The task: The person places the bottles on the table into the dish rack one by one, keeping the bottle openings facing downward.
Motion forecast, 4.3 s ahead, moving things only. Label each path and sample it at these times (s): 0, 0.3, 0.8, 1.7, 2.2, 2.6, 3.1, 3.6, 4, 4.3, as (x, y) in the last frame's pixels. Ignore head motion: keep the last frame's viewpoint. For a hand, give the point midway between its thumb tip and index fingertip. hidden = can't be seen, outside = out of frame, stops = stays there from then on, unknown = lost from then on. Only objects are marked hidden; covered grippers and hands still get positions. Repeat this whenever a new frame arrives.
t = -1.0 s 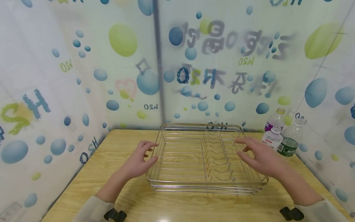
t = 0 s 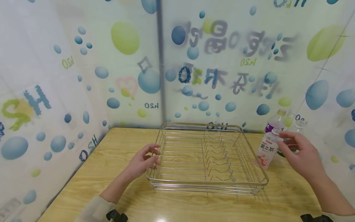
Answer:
pink and white peach tea bottle: (268, 149) (268, 149) (268, 149) (267, 148) (268, 137) (257, 126) (237, 127) (220, 130) (214, 132) (211, 135)
right hand: (276, 139) (277, 139) (273, 140) (270, 140) (269, 129) (255, 122) (233, 125) (216, 130) (210, 133) (207, 136)

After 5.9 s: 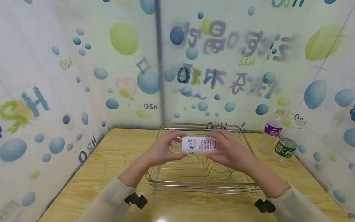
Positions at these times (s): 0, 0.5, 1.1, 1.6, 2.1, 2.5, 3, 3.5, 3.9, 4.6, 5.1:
pink and white peach tea bottle: (198, 146) (195, 143) (198, 141) (199, 139) (198, 138) (196, 138) (195, 139) (197, 139) (197, 137) (195, 120) (184, 114)
left hand: (184, 146) (176, 147) (184, 149) (189, 145) (191, 143) (189, 142) (189, 142) (162, 141) (150, 150) (156, 155) (157, 155)
right hand: (204, 146) (212, 142) (208, 134) (205, 130) (203, 124) (197, 132) (196, 133) (197, 133) (198, 131) (197, 114) (185, 108)

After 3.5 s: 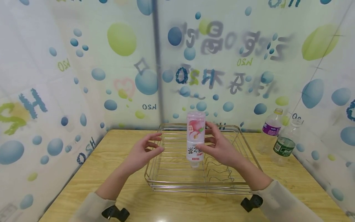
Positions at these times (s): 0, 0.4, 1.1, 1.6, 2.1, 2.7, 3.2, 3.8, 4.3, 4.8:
pink and white peach tea bottle: (195, 139) (195, 137) (193, 120) (183, 114) (177, 115) (170, 128) (168, 130) stops
left hand: (160, 141) (149, 151) (155, 156) stops
right hand: (196, 134) (197, 132) (195, 115) (184, 108) (178, 111) (170, 123) (168, 126) (168, 128) stops

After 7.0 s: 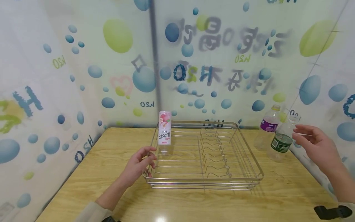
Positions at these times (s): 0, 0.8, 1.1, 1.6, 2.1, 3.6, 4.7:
clear bottle with green label: (283, 139) (283, 139) (282, 139) (280, 136) (262, 124) (209, 145) (203, 144)
left hand: (152, 153) (152, 154) (152, 154) (152, 154) (149, 151) (190, 141) (186, 147)
right hand: (290, 130) (289, 135) (286, 135) (282, 129) (262, 120) (208, 143) (215, 142)

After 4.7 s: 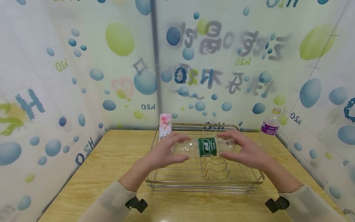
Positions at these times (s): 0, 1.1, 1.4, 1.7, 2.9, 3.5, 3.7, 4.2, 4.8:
clear bottle with green label: (204, 147) (198, 140) (197, 136) (199, 138) (202, 133) (201, 130) (200, 128) (195, 121) (189, 112)
left hand: (187, 149) (189, 146) (189, 143) (192, 144) (167, 148) (150, 152) (152, 154) stops
right hand: (215, 145) (211, 122) (206, 128) (201, 130) (204, 124) (203, 122) (203, 120) (198, 111) (191, 103)

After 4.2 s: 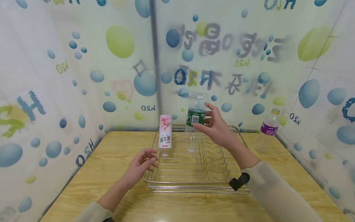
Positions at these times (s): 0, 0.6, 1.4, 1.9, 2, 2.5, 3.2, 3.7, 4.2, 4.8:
clear bottle with green label: (195, 122) (189, 113) (182, 116) (182, 124) (182, 125) (180, 130) stops
right hand: (197, 112) (191, 104) (184, 109) (182, 115) (182, 117) (180, 122) stops

